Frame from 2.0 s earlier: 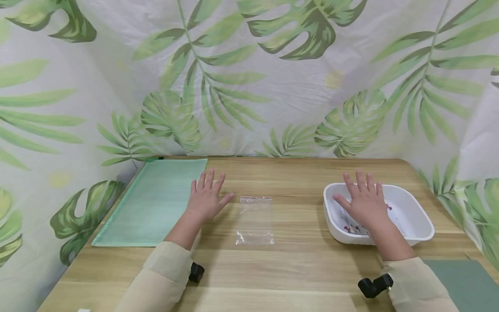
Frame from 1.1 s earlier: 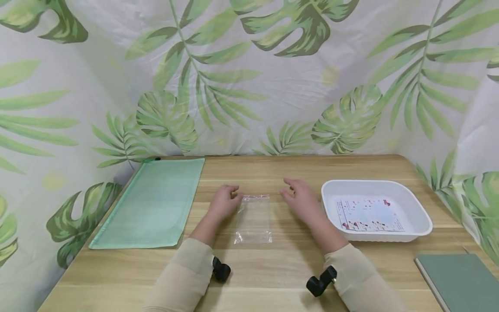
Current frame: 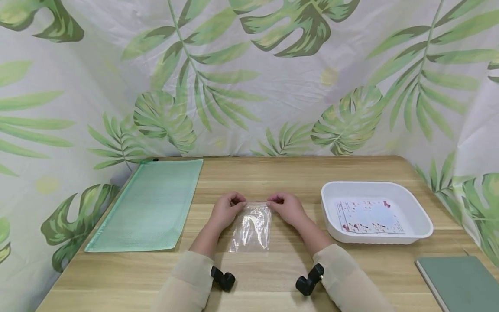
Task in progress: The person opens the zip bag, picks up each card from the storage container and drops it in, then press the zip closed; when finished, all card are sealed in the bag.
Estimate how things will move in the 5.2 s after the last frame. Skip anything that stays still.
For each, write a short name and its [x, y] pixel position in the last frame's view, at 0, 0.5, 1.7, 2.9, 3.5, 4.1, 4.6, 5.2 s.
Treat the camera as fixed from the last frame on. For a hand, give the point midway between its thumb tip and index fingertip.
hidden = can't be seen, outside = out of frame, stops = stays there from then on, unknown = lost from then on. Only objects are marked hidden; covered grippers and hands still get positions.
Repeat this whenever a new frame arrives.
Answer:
clear zip bag: [252, 227] [256, 233] [255, 220] [255, 207] [256, 204] [266, 211] [267, 214] [265, 221]
left hand: [237, 201] [243, 198] [249, 196] [257, 201] [257, 202] [258, 201] [258, 203] [247, 205]
right hand: [258, 201] [264, 207] [258, 213] [257, 211] [259, 211] [259, 208] [261, 209] [270, 207]

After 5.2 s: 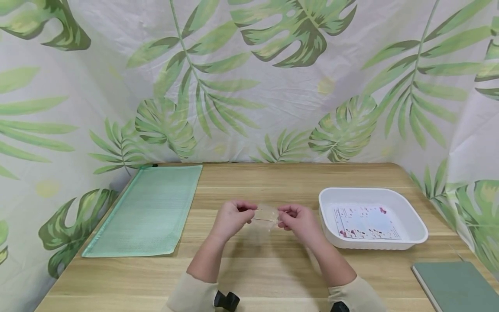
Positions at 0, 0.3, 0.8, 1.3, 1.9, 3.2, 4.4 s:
left hand: [246, 209] [257, 206] [263, 217] [261, 215] [258, 214] stops
right hand: [269, 211] [267, 213] [266, 215] [269, 213] [270, 211] [364, 205] [364, 200]

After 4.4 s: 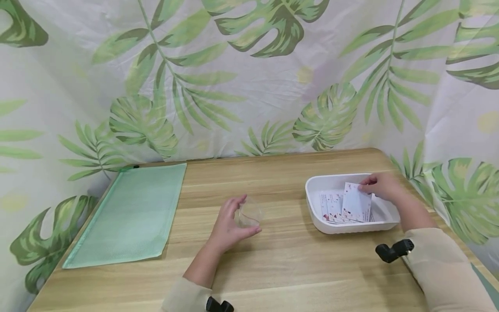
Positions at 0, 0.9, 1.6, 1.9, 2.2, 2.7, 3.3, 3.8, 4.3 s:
floral card: [356, 201] [290, 187] [270, 203] [266, 204] [256, 209] [248, 215] [245, 217] stops
right hand: [349, 187] [301, 184] [278, 200] [273, 201] [264, 205] [254, 212] [246, 216] [247, 220] [251, 218]

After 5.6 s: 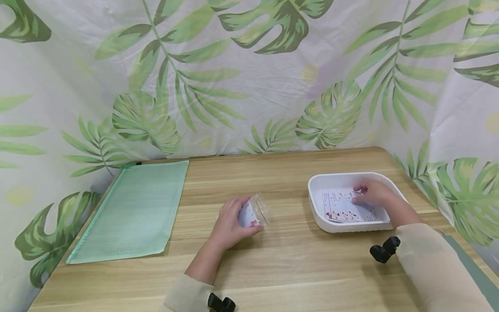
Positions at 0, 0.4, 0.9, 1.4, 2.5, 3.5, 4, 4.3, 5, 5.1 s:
floral card: [352, 205] [353, 205] [361, 202] [361, 198] [279, 201] [259, 209] [252, 213] stops
right hand: [342, 195] [342, 196] [344, 190] [349, 180] [284, 188] [267, 197] [258, 208] [254, 211] [315, 181] [325, 179]

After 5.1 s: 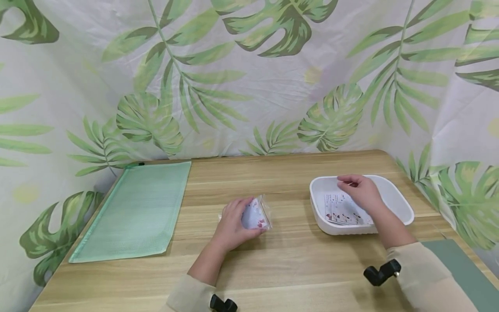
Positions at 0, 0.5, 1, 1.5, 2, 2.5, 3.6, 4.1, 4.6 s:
floral card: [350, 209] [350, 209] [355, 209] [362, 204] [357, 194] [314, 193] [268, 205] [259, 210] [252, 214]
right hand: [327, 181] [345, 192] [345, 197] [347, 188] [345, 174] [317, 176] [273, 192] [266, 202] [256, 213]

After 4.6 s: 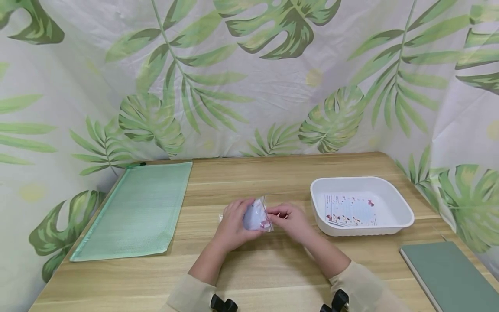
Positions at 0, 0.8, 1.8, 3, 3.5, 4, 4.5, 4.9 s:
floral card: [353, 210] [353, 210] [356, 209] [350, 182] [303, 196] [283, 203] [270, 206] [262, 211]
right hand: [257, 213] [326, 185] [354, 204] [355, 176] [312, 187] [289, 194] [278, 200] [270, 206]

